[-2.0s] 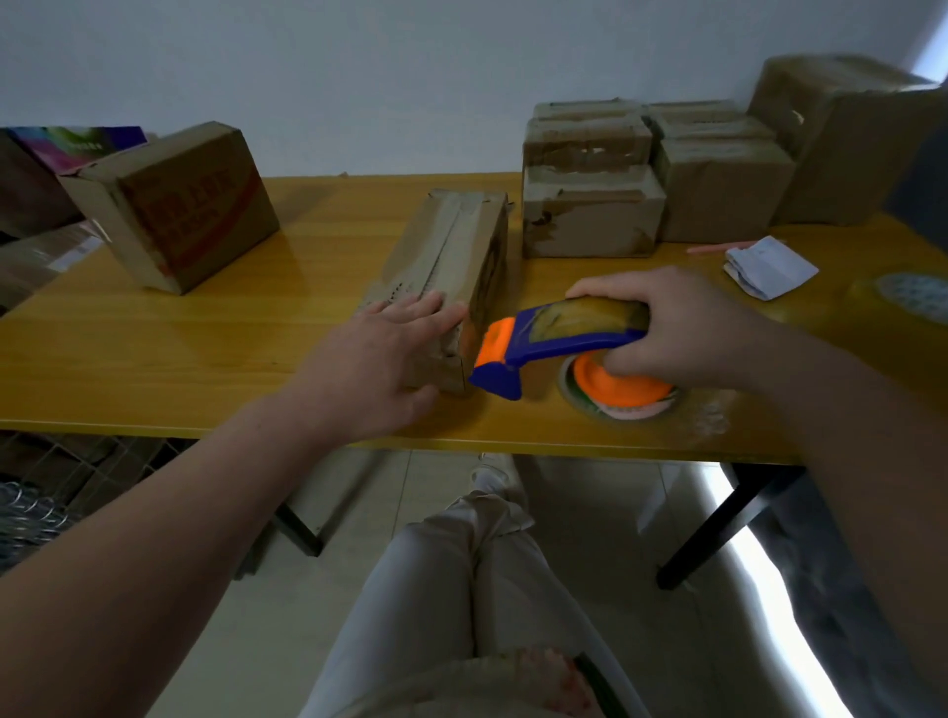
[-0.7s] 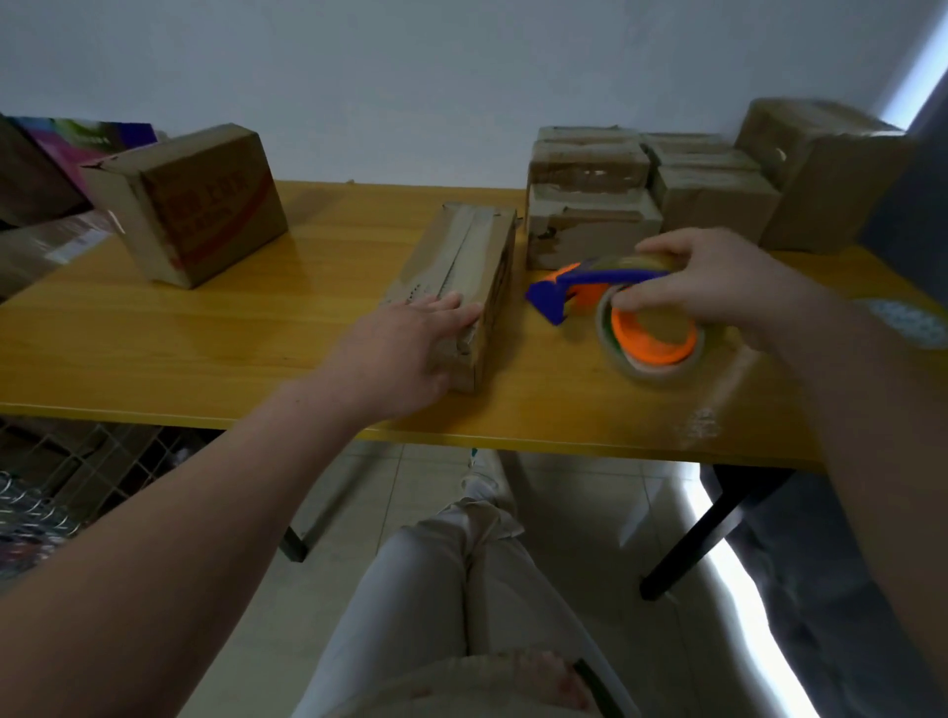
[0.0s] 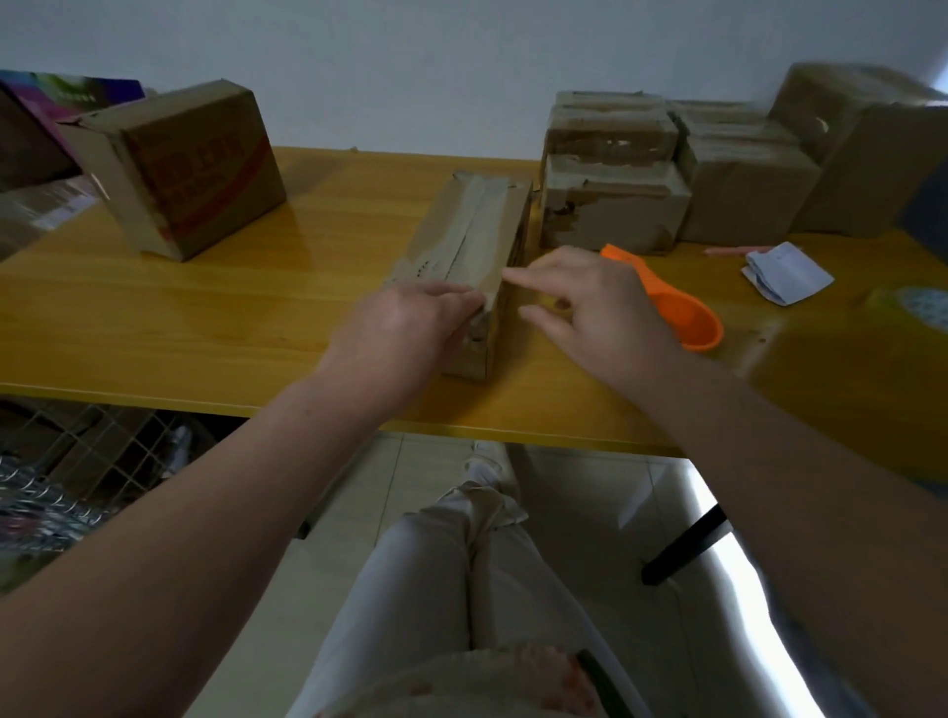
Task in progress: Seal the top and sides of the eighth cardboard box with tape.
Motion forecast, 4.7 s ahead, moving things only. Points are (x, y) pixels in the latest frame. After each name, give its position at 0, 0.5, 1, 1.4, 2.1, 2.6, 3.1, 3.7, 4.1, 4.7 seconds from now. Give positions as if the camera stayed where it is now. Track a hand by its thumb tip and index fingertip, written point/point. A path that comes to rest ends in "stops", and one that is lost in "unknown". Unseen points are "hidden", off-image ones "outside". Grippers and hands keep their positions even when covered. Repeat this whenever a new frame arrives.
long plain cardboard box: (471, 258) (463, 258) (464, 259) (465, 258) (462, 256) (432, 261) (434, 238) (448, 272) (460, 281) (478, 279)
left hand: (469, 318)/(484, 295) (481, 310)/(492, 291) (467, 315)/(471, 307) (460, 314)/(447, 319) (448, 326)/(466, 269) (417, 319)/(373, 244) (424, 265)/(375, 161) (419, 341)/(415, 257) (422, 340)/(420, 319) (500, 397)/(528, 307)
right hand: (521, 306)/(503, 264) (493, 321)/(477, 293) (476, 337)/(479, 297) (478, 330)/(484, 313) (476, 303)/(485, 306) (430, 244)/(433, 259) (450, 153)/(455, 170) (465, 253)/(463, 260) (469, 322)/(464, 322) (534, 268)/(496, 281)

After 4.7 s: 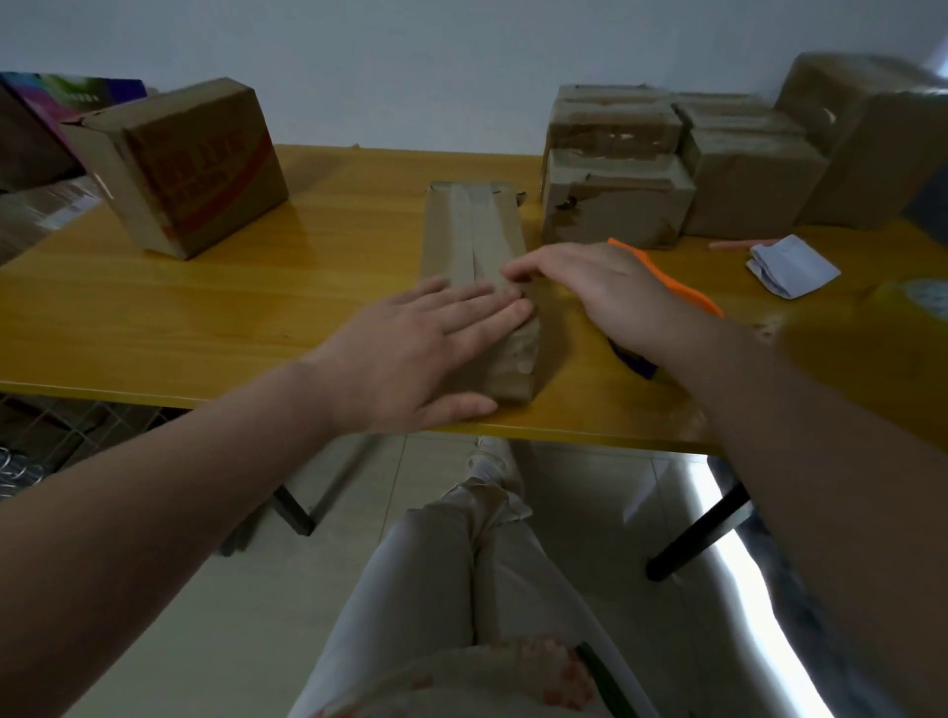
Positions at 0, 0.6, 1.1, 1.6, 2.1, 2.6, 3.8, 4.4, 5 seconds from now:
long plain cardboard box: (477, 274) (478, 273) (477, 277) (471, 266) (446, 296) (419, 300) (497, 270) stops
orange and blue tape dispenser: (667, 287) (667, 287) (667, 287) (667, 287) (638, 298) (646, 258) (584, 234) (654, 293) (642, 302)
left hand: (500, 392)/(528, 302) (467, 407)/(522, 327) (434, 414)/(483, 337) (514, 364)/(493, 257) (422, 350)/(432, 245) (448, 268)/(466, 239) (458, 225)/(465, 235) (406, 268)/(398, 290) (421, 295)/(416, 318)
right hand: (534, 263)/(496, 276) (522, 261)/(496, 284) (520, 262)/(495, 285) (525, 243)/(491, 268) (601, 303)/(607, 273) (665, 233)/(660, 205) (595, 268)/(595, 157) (678, 317)/(639, 222) (664, 334)/(632, 235)

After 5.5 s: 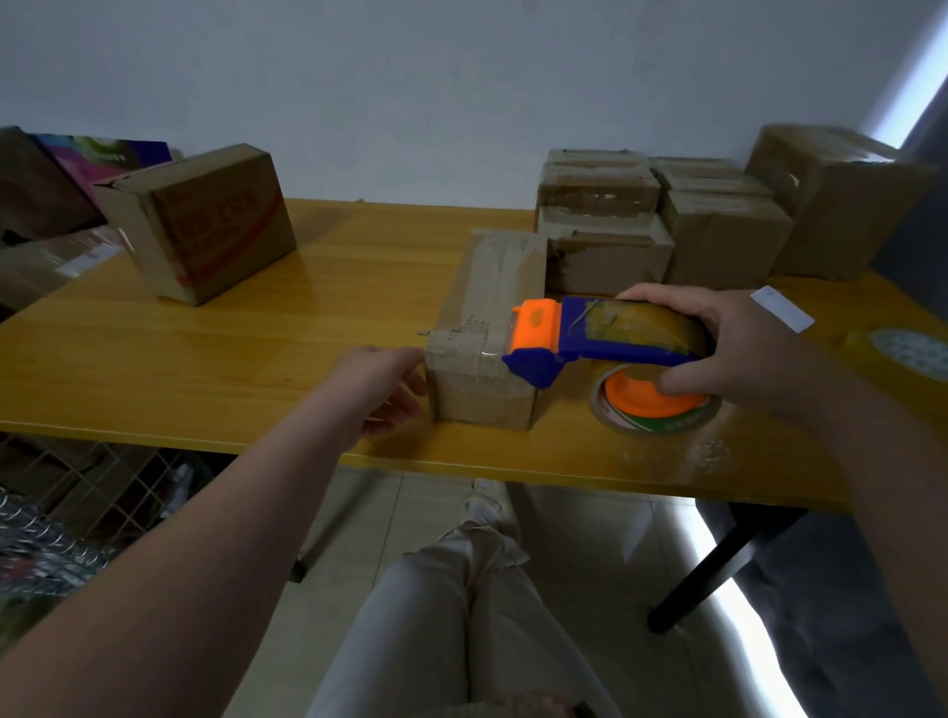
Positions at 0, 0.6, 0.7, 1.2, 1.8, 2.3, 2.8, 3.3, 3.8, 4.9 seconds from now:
long plain cardboard box: (486, 320) (485, 320) (483, 318) (465, 305) (476, 306) (480, 306) (478, 310) (474, 309) (471, 312) (465, 309)
orange and blue tape dispenser: (622, 355) (617, 361) (614, 361) (565, 356) (614, 363) (623, 388) (628, 393) (638, 334) (636, 354) (636, 354)
left hand: (423, 355)/(425, 389) (442, 387)/(416, 340) (441, 389)/(398, 333) (439, 396)/(453, 297) (449, 408)/(486, 312) (458, 411)/(499, 316) (462, 408)/(507, 316) (474, 401)/(504, 313) (478, 361)/(490, 331) (489, 369)/(480, 353)
right hand: (646, 387)/(611, 294) (642, 398)/(616, 304) (638, 399)/(614, 305) (591, 396)/(571, 298) (632, 392)/(600, 301) (621, 395)/(585, 326) (618, 368)/(589, 349) (618, 318)/(647, 265) (554, 350)/(541, 309) (486, 365)/(486, 344)

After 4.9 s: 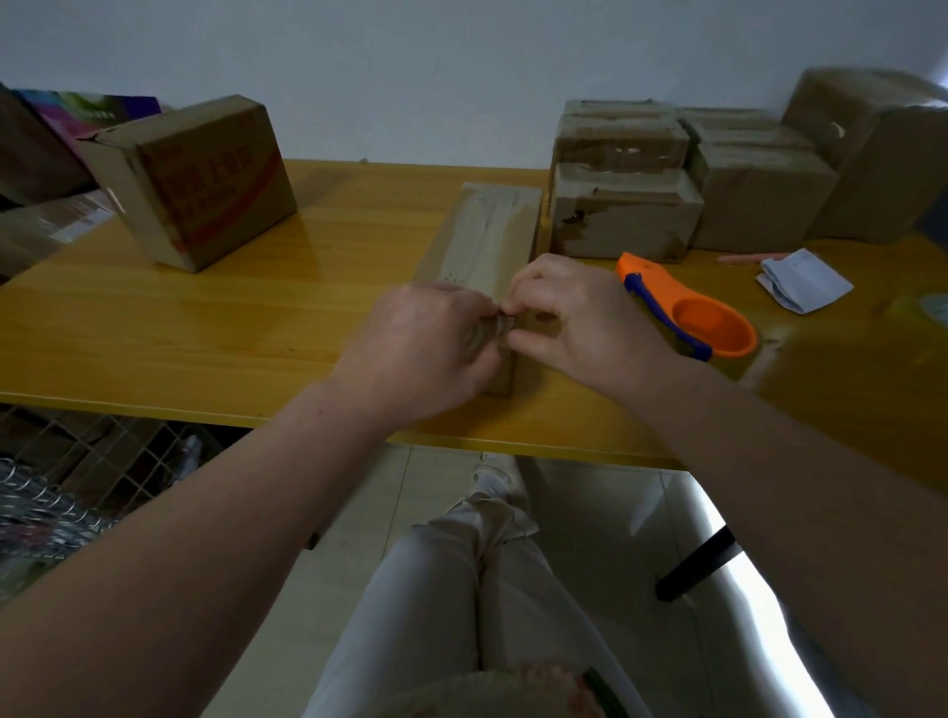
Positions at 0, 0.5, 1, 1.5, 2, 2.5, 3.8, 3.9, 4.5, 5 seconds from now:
long plain cardboard box: (481, 269) (483, 269) (472, 273) (462, 273) (471, 284) (478, 291) (491, 286) (490, 286) (491, 286) (484, 287)
left hand: (506, 337)/(495, 321) (477, 348)/(487, 304) (435, 369)/(406, 288) (469, 349)/(385, 248) (472, 374)/(406, 270) (419, 357)/(410, 298) (486, 405)/(540, 333) (482, 407)/(537, 334) (466, 402)/(520, 330) (420, 423)/(477, 371)
right hand: (502, 333)/(501, 310) (498, 323)/(504, 323) (439, 308)/(444, 307) (456, 228)/(457, 245) (458, 252)/(458, 264) (466, 312)/(464, 314) (576, 290)/(517, 282) (576, 292)/(521, 280) (579, 292)/(521, 282) (529, 287)/(509, 288)

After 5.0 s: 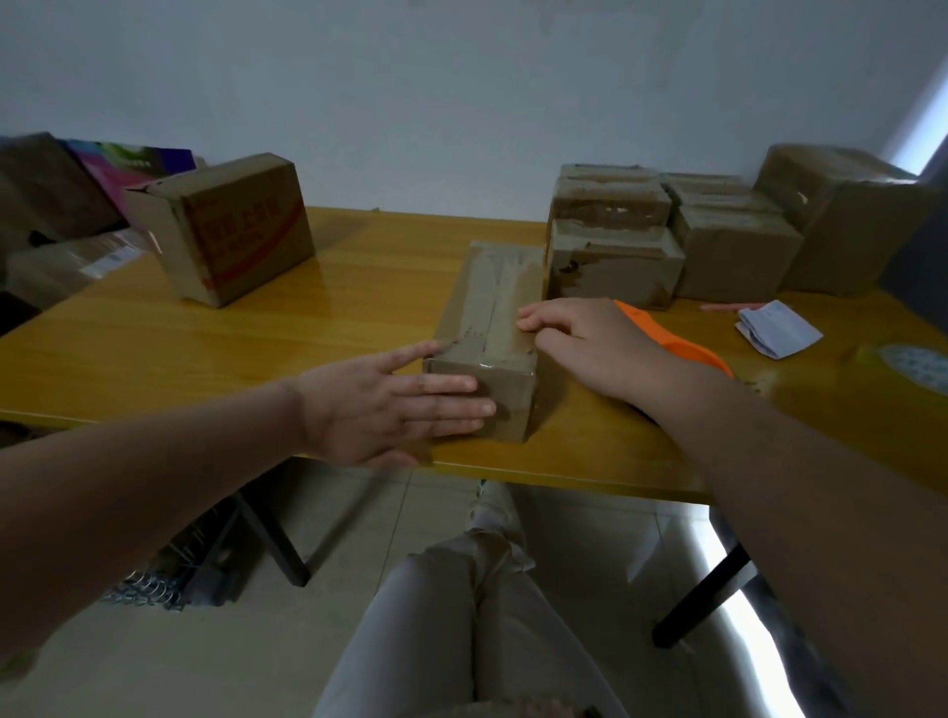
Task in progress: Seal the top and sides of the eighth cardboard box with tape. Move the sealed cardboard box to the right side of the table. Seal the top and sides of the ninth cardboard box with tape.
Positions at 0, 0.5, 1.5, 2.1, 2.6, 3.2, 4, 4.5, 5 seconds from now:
long plain cardboard box: (489, 329) (471, 299) (508, 200) (513, 193) stops
orange and blue tape dispenser: (674, 343) (674, 343) hidden hidden hidden (652, 353) (546, 196) (554, 213) (534, 207)
cardboard box with red print: (224, 228) (224, 228) (224, 228) (236, 227) (334, 252) (491, 349) (513, 346) stops
left hand: (429, 450)/(482, 403) (370, 297)/(392, 292) (416, 227)/(425, 228) (244, 209)/(214, 184) (345, 227)/(336, 179) (486, 324)/(507, 259) (480, 319)/(486, 271) (423, 199)/(446, 251) (381, 238)/(381, 241)
right hand: (530, 330)/(512, 330) (445, 348)/(450, 289) (491, 251)/(488, 217) (413, 231)/(401, 196) (431, 232)/(425, 198) (655, 389)/(670, 368) (559, 159)/(571, 159) (587, 177)/(571, 158) (558, 187)/(535, 160)

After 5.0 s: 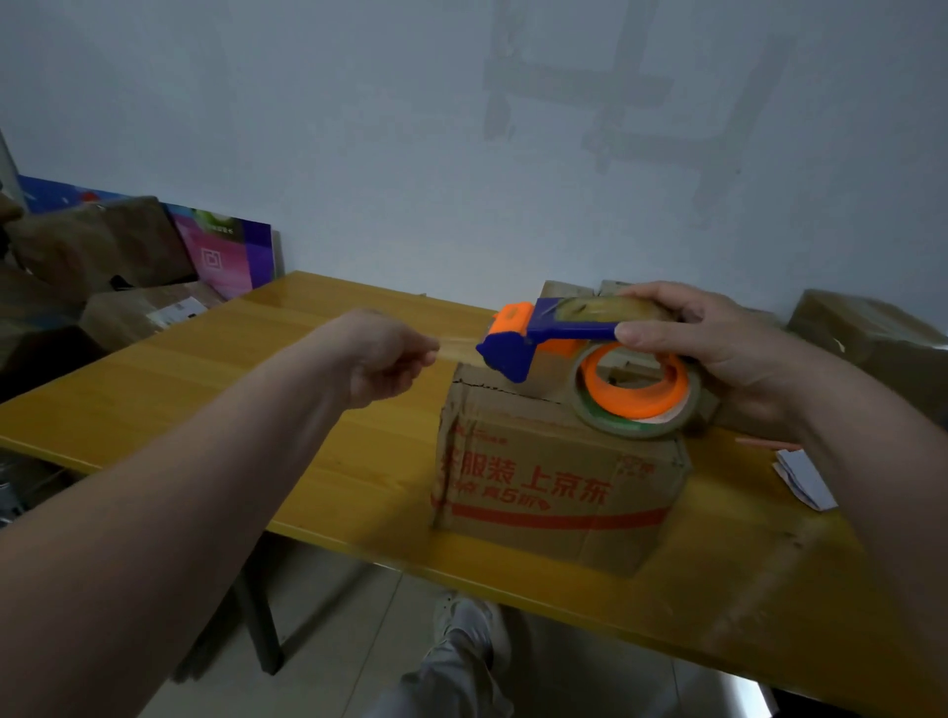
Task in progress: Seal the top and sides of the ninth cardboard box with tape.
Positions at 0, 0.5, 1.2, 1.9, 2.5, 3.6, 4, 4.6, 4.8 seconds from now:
orange and blue tape dispenser: (601, 363) (577, 362) (560, 366) (567, 364) (695, 384) (668, 386) (722, 403) (775, 457) (731, 450)
cardboard box with red print: (558, 471) (558, 471) (558, 471) (554, 476) (568, 472) (544, 457) (543, 453) (546, 452) (536, 444)
left hand: (441, 347)/(441, 352) (429, 370)/(419, 379) (422, 392)/(430, 392) (515, 412)/(484, 334) (526, 406)/(503, 367) (580, 426)/(567, 373) (565, 425)/(545, 359) (668, 483)/(636, 390) (624, 460)/(631, 403)
right hand: (622, 342)/(596, 304) (573, 342)/(549, 305) (548, 346)/(532, 312) (560, 337)/(542, 297) (706, 353)/(665, 311) (673, 345)/(649, 319) (748, 372)/(699, 334) (812, 441)/(765, 382) (753, 431)/(734, 378)

